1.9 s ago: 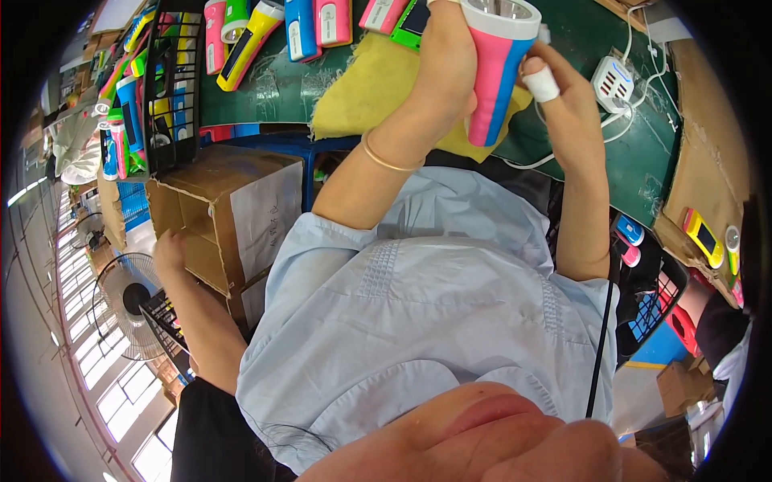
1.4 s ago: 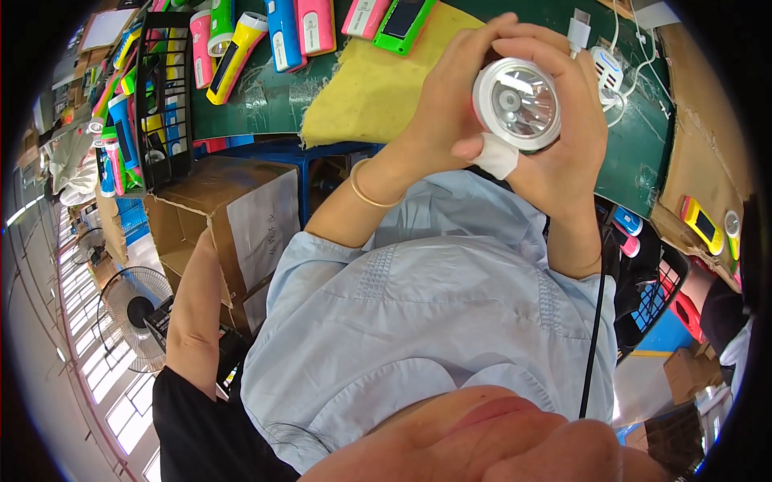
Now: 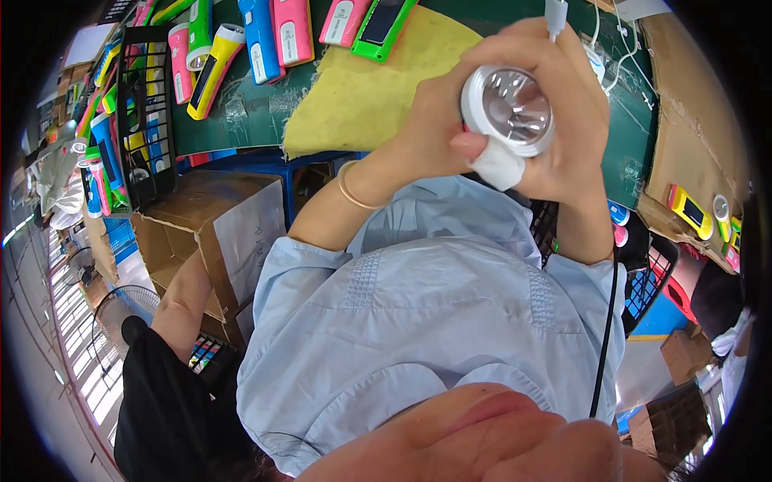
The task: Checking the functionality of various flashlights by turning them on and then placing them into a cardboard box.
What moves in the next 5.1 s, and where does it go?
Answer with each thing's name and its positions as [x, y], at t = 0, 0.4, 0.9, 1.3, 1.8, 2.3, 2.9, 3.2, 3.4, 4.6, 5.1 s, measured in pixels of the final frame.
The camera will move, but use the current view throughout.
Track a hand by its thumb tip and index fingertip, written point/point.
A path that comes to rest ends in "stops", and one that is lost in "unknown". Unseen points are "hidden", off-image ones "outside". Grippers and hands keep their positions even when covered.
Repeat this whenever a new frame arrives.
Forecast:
pink and blue flashlight: [507, 111] [497, 98] [457, 95] [515, 90] [507, 73] hidden hidden hidden hidden hidden hidden
yellow and blue flashlight: hidden hidden hidden hidden hidden hidden [581, 66] [459, 95] [453, 72] [445, 70] [426, 80]
white USB charging cable: [556, 18] [512, 154] [512, 151] [514, 152] [519, 154] [558, 155] [556, 143] [554, 133] [577, 114] [505, 160] [559, 121]
left hand: [510, 140]/[499, 68] [505, 119]/[509, 55] [486, 92]/[500, 49] [495, 111]/[487, 70] [504, 104]/[490, 60] outside [490, 73]/[503, 126] [470, 77]/[475, 52] [459, 34]/[462, 28] outside/[467, 4] [373, 42]/[456, 21]
right hand: [452, 135]/[484, 47] [540, 137]/[557, 48] [542, 71]/[536, 48] [550, 56]/[518, 49] [544, 55]/[516, 55] [682, 116]/[674, 97] [532, 32]/[522, 18] [459, 133]/[471, 92] [513, 110]/[512, 83] [490, 77]/[484, 67] [449, 170]/[462, 117]

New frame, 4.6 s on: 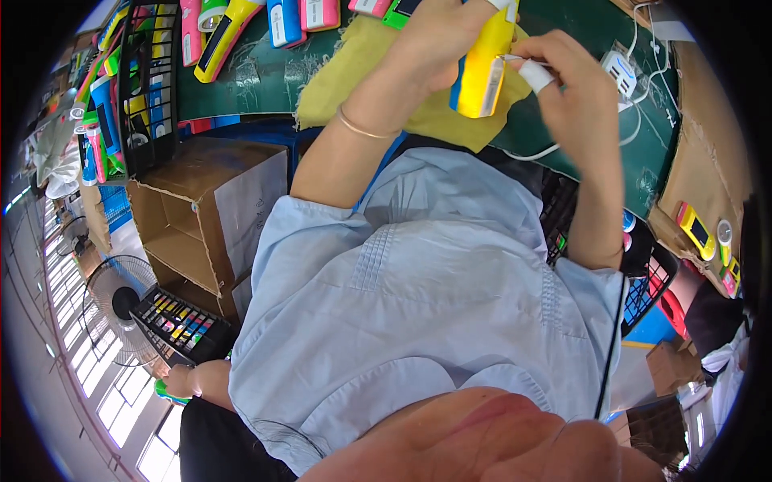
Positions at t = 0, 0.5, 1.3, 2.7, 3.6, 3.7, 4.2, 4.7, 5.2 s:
yellow and blue flashlight: [485, 54] [484, 57] [514, 65] [515, 41] [516, 12] [506, 10] [703, 113] hidden hidden
green and yellow flashlight: hidden hidden hidden hidden hidden hidden hidden outside [509, 50]
white USB charging cable: [537, 154] [594, 124] [539, 153] [611, 115] [539, 145] [537, 149] [570, 152] [512, 89] [588, 130]
left hand: outside [429, 10]/[512, 8] [527, 86]/[507, 15] outside outside outside outside outside [527, 78]/[504, 21]
right hand: [532, 69]/[527, 58] [476, 156]/[499, 105] [563, 103]/[548, 95] [511, 100]/[548, 73] [523, 63]/[506, 45] [510, 61]/[492, 42] [704, 141]/[708, 137] [580, 59]/[502, 40] [495, 101]/[535, 62]

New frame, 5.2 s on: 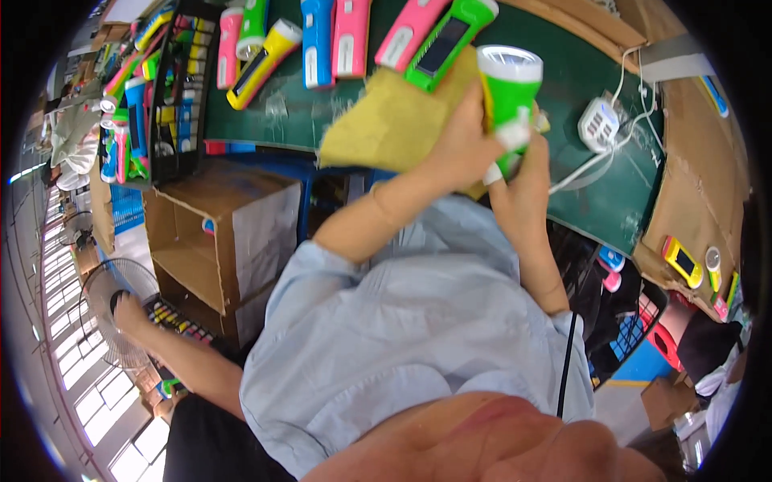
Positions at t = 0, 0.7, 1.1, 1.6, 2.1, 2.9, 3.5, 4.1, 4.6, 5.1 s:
green and yellow flashlight: [508, 108] [518, 87] [489, 82] [486, 73] [485, 112] [521, 179] [498, 132] [500, 122] [486, 120] [498, 111]
white USB charging cable: [573, 177] [530, 202] [531, 200] [536, 197] [517, 206] [591, 164] [528, 200] [521, 202] [526, 202] [582, 168]
left hand: [520, 134]/[505, 82] [524, 64]/[527, 56] [524, 30]/[507, 7] [519, 15]/outside [489, 20]/[516, 26] [505, 200]/[511, 115] [510, 155]/[490, 76] [522, 134]/[486, 67] [468, 58]/[485, 60] [436, 37]/[483, 41]
right hand: [494, 154]/[529, 118] [576, 154]/[562, 138] [577, 146]/[560, 127] [566, 125]/[563, 111] [510, 186]/[509, 167] [511, 168]/[518, 130] [547, 160]/[537, 162] [529, 133]/[535, 136] [568, 146]/[563, 106] [494, 145]/[522, 119]

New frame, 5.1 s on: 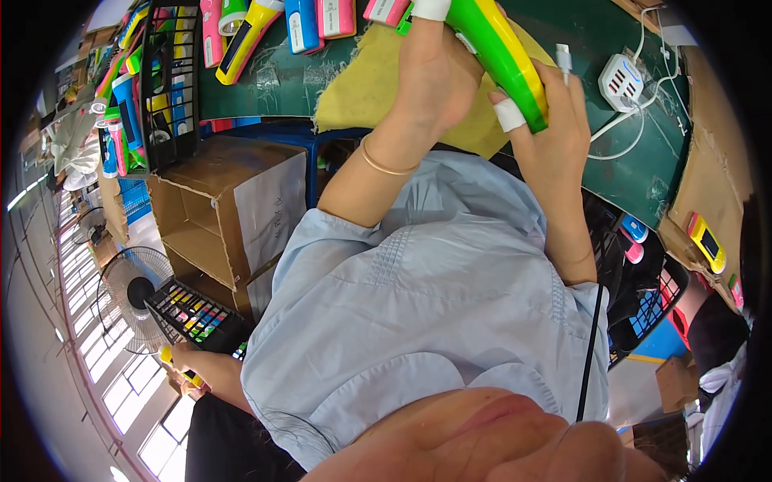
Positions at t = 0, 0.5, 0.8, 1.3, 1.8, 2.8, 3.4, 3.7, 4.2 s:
yellow and blue flashlight: hidden hidden hidden hidden [521, 84] [485, 45] [501, 78] [477, 71] [521, 169]
white USB charging cable: [606, 128] [601, 130] [580, 155] [538, 147] [604, 132] [552, 161] [545, 166] [583, 143] [604, 130]
left hand: outside outside/[516, 11] outside outside [507, 107]/[502, 44] outside outside outside [517, 171]/[545, 118]
right hand: [505, 100]/[535, 71] [510, 80]/[498, 68] [719, 160]/[712, 142] [590, 99]/[540, 72] [508, 114]/[526, 83] [595, 108]/[580, 84] [530, 129]/[524, 112] [501, 184]/[492, 172] [518, 130]/[523, 89]

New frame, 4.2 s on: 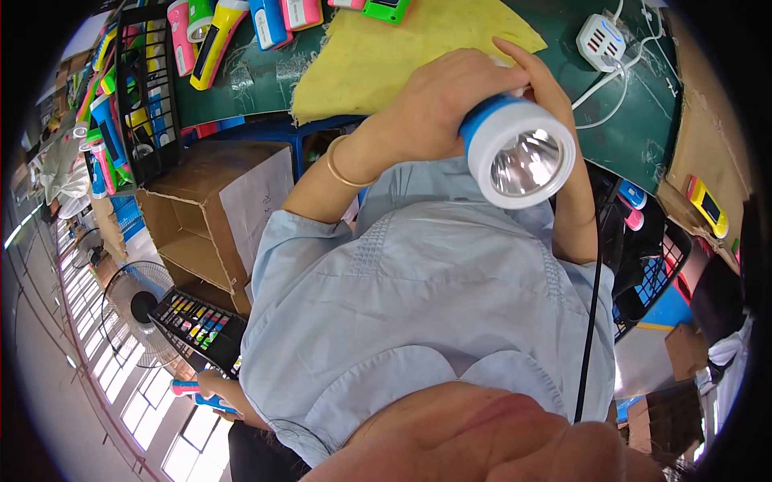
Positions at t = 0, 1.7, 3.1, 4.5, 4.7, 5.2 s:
yellow and blue flashlight: [507, 139] [459, 53] [430, 26] hidden hidden hidden
white USB charging cable: [591, 93] [542, 127] [587, 93] [568, 117] [538, 129] [515, 130]
left hand: [502, 141]/[524, 82] [476, 8]/outside outside outside unknown
right hand: [500, 100]/[500, 57] [568, 61]/[563, 29] [461, 78]/[485, 48] [627, 74]/[617, 50] [558, 47]/[537, 28] [511, 23]/outside

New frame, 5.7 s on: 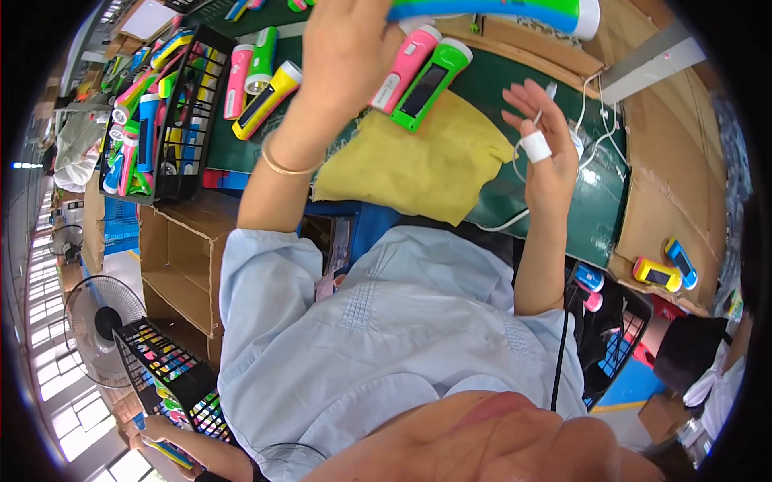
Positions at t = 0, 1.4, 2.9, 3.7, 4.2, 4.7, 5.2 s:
blue and green flashlight: [495, 10] [476, 132] [462, 151] [469, 158] [481, 163] [475, 219] [499, 178]
white USB charging cable: [507, 223] [553, 189] [512, 220] [497, 228] [511, 221] [508, 131] [531, 124]
left hand: [414, 34]/outside [494, 97]/[497, 104] [489, 132]/[489, 132] [488, 123]/[490, 135] [499, 169]/[482, 134] [512, 220]/[509, 219] [501, 217]/[492, 148]
right hand: [518, 125]/[528, 86] [507, 201]/[491, 196] [525, 133]/[517, 124] [503, 177]/[496, 170] [542, 149]/[522, 146] [534, 173]/[500, 152] [466, 199]/[512, 140]

